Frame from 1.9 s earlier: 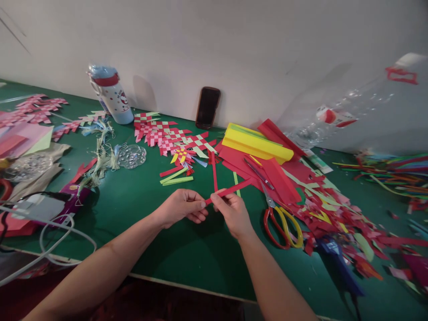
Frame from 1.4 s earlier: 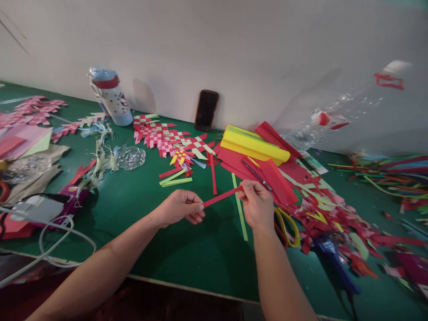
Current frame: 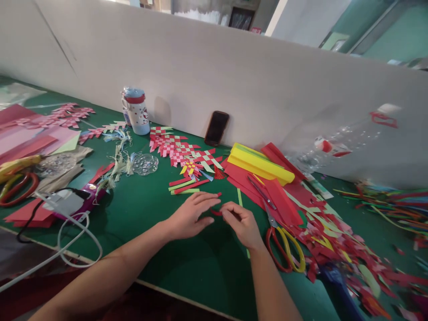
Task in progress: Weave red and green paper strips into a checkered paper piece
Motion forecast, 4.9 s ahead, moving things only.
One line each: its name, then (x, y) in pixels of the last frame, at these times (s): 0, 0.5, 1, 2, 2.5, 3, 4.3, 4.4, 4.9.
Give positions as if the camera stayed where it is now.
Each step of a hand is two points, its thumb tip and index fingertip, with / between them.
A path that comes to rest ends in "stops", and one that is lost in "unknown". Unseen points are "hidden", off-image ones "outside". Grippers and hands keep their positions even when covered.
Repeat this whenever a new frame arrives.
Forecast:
red paper strip: (217, 212) (225, 210) (222, 218) (210, 221) (221, 210) (221, 212) (224, 207) (221, 210) (221, 211)
left hand: (213, 220)/(222, 203) (214, 210)/(212, 219) (218, 214)/(217, 218) (219, 215)/(221, 218) (219, 215)/(212, 223) (219, 221)/(214, 222) (220, 216)/(212, 225) (220, 217)/(212, 225) (216, 218)/(210, 226)
right hand: (223, 210)/(221, 215) (243, 205)/(234, 211) (221, 206)/(217, 209) (219, 209)/(216, 206) (214, 210)/(216, 216) (223, 204)/(223, 212) (215, 210)/(216, 215) (220, 206)/(222, 213) (231, 200)/(233, 212)

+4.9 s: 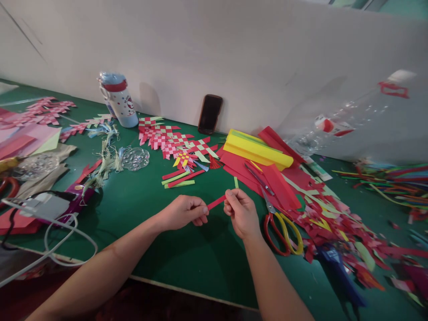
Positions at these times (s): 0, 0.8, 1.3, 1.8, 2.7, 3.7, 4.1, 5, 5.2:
red paper strip: (216, 202) (216, 201) (213, 200) (214, 201) (173, 176) stops
light green paper strip: (236, 183) (236, 183) (236, 183) (236, 183) (229, 191) (224, 226) (221, 228) (210, 208) (212, 208)
left hand: (211, 210)/(206, 218) (208, 207)/(205, 215) (205, 205)/(204, 214) (204, 205)/(203, 213) (170, 177)/(171, 179) (203, 199)/(207, 200) (200, 202)/(208, 199) (215, 209)/(215, 214) (216, 210)/(217, 214)
right hand: (227, 190)/(229, 201) (224, 192)/(226, 199) (222, 193)/(221, 196) (223, 192)/(224, 197) (234, 198)/(230, 193) (208, 207)/(209, 206) (208, 206)/(208, 198) (212, 199)/(212, 203) (213, 197)/(213, 201)

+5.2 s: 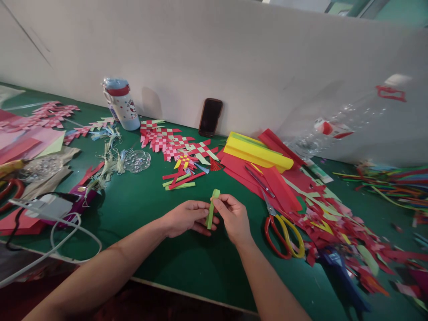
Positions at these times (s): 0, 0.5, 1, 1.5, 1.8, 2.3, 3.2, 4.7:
light green paper strip: (212, 210) (215, 203) (217, 197) (218, 195) (219, 195) (219, 194) (221, 196) (217, 206)
left hand: (216, 212)/(217, 216) (217, 214)/(208, 215) (215, 209)/(207, 212) (215, 211)/(208, 217) (216, 215)/(209, 215) (216, 208)/(210, 215) (216, 214)/(211, 213) (215, 217)/(206, 217)
right hand: (213, 199)/(213, 202) (218, 196)/(218, 199) (210, 203)/(214, 209) (213, 200)/(217, 208) (214, 198)/(219, 208) (214, 198)/(218, 208) (210, 202)/(213, 209) (231, 192)/(228, 198)

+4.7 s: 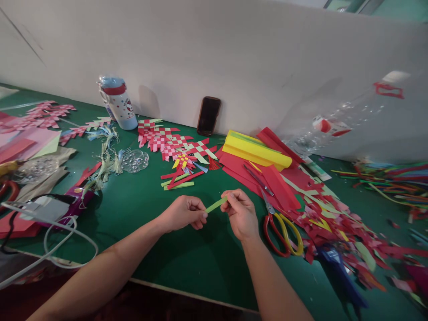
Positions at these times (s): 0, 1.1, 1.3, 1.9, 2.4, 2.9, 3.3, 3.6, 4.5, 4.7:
light green paper strip: (216, 205) (218, 200) (219, 199) (217, 200) (213, 202) (210, 207) (210, 208) (211, 206) (206, 211) (206, 211)
left hand: (214, 216)/(205, 217) (214, 214)/(207, 217) (214, 214)/(206, 217) (212, 213)/(205, 215) (214, 210)/(207, 215) (215, 212)/(206, 218) (214, 212)/(206, 218) (212, 211)/(207, 217) (179, 174)/(176, 169) (184, 177)/(180, 172)
right hand: (230, 191)/(227, 197) (212, 207)/(212, 198) (213, 201)/(213, 203) (219, 195)/(225, 203) (209, 201)/(215, 211) (217, 197)/(220, 205) (217, 197)/(219, 204) (218, 196)/(219, 204) (221, 195)/(217, 189) (223, 195)/(218, 189)

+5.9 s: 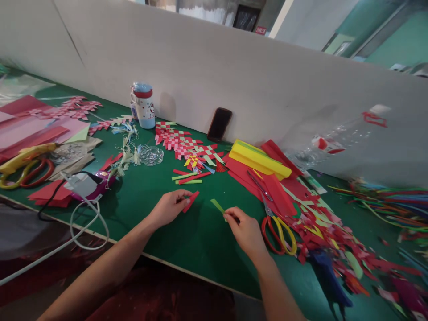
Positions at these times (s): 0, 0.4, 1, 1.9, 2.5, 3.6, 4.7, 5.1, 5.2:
red paper strip: (195, 177) (195, 177) (195, 177) (195, 177) (195, 177) (195, 177) (186, 179) (190, 176) (192, 177)
red paper strip: (191, 202) (192, 203) (196, 198) (196, 198) (196, 204) (209, 215) (198, 216) stops
light green paper strip: (219, 207) (218, 213) (221, 213) (201, 215) (182, 226) (187, 223) (184, 219) stops
left hand: (190, 200)/(193, 197) (189, 202)/(193, 198) (206, 222)/(207, 211) (189, 226)/(190, 228) (169, 226)/(170, 232) (176, 225)/(177, 228) (175, 221)/(177, 226) stops
right hand: (225, 214)/(224, 217) (219, 218)/(218, 222) (213, 219)/(213, 230) (200, 222)/(197, 224) (201, 202)/(197, 203) (211, 220)/(211, 223) (185, 179)/(183, 182) (196, 179)/(193, 176) (197, 180)/(194, 178)

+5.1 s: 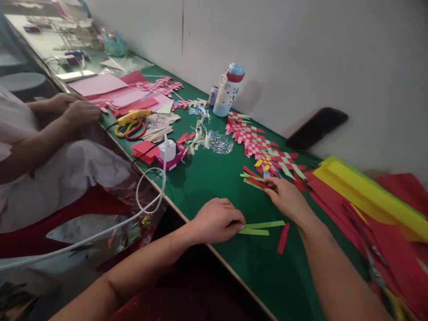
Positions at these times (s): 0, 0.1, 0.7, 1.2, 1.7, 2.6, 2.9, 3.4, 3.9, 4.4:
red paper strip: (256, 181) (259, 183) (292, 198) (288, 254) (267, 261) (258, 254) (256, 257) (256, 234) (260, 231) (261, 230)
light green paper strip: (259, 228) (260, 229) (262, 226) (258, 232) (261, 245) (267, 250) (274, 258) (254, 255) (250, 261) (262, 272)
left hand: (244, 225)/(244, 227) (244, 226)/(244, 228) (245, 226)/(244, 231) (244, 229)/(243, 232) (245, 237)/(244, 239) (233, 235)/(248, 244) (243, 261)/(250, 245) (242, 232)/(253, 223) (244, 251)/(247, 249) (239, 266)/(249, 255)
right hand: (267, 188)/(263, 182) (268, 189)/(264, 185) (299, 201)/(296, 200) (299, 244)/(292, 238) (273, 278)/(269, 275) (262, 274)/(256, 270) (264, 269)/(257, 261) (262, 275)/(252, 257) (258, 284)/(247, 265) (270, 271)/(265, 249)

